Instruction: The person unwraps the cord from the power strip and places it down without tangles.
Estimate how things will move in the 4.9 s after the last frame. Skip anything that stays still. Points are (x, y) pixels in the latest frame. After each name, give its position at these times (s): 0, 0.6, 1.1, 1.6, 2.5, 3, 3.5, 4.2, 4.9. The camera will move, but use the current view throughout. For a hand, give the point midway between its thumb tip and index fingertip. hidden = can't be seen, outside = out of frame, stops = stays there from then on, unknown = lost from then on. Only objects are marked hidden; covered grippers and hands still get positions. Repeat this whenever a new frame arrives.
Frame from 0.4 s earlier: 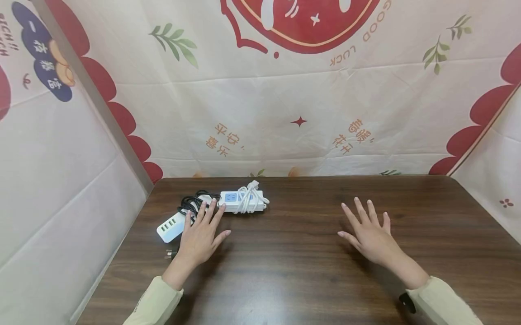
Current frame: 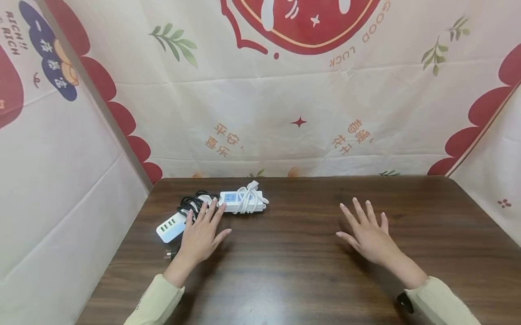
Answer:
white power strip with white cord: (243, 200) (243, 200) (243, 200) (243, 200) (243, 200) (242, 201) (242, 201) (254, 193) (256, 197)
left hand: (236, 216) (236, 209) (236, 201) (237, 196) (240, 193) (240, 196) (241, 200) (250, 196) (254, 197)

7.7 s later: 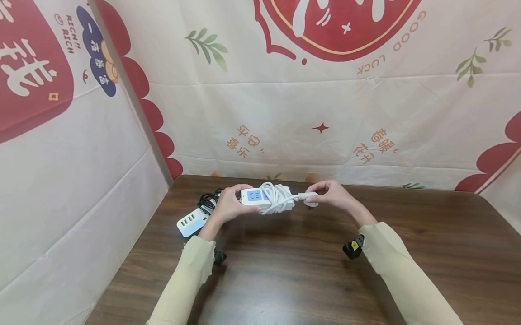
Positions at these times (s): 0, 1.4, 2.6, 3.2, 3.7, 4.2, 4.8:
right hand: (314, 198) (340, 216) (297, 206) (292, 207) (297, 201) (307, 193) (320, 192)

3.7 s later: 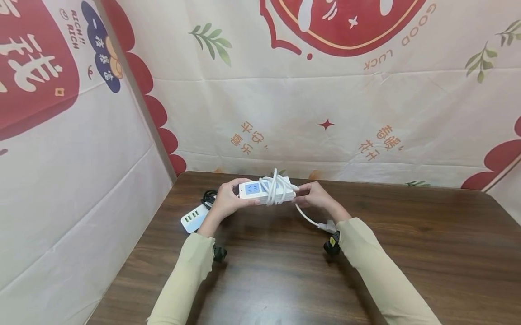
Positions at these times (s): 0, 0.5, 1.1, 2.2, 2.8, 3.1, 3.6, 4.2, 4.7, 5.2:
right hand: (301, 198) (311, 190) (324, 190) (352, 204) (359, 205) (363, 207) (367, 209) (364, 209) (345, 202) (325, 195)

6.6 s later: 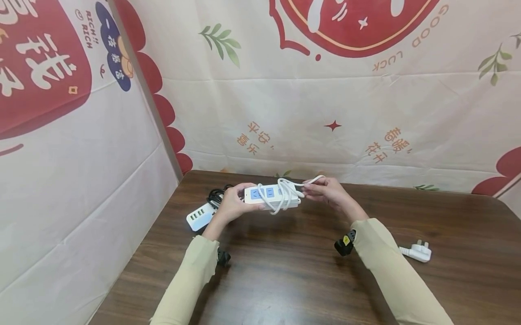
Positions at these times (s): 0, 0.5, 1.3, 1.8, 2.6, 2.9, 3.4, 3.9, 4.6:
right hand: (313, 186) (317, 181) (324, 185) (327, 192) (331, 203) (331, 204) (329, 204) (329, 197) (329, 186)

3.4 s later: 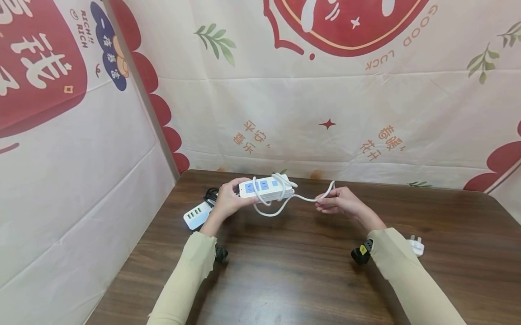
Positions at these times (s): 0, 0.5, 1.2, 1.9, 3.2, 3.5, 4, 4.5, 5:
right hand: (325, 201) (324, 195) (324, 184) (339, 178) (357, 179) (351, 181) (332, 186) (318, 191) (311, 193)

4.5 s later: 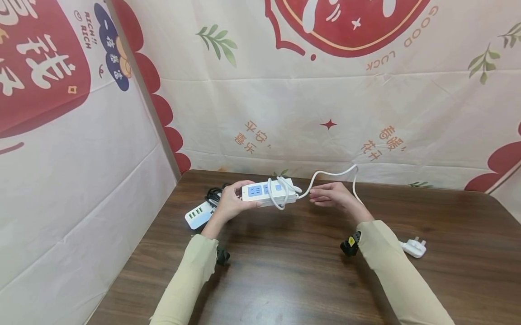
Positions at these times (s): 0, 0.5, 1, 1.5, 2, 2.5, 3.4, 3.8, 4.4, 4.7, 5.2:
right hand: (319, 191) (312, 193) (310, 194) (308, 187) (308, 179) (308, 173) (313, 176) (318, 181) (324, 194) (328, 199) (336, 201)

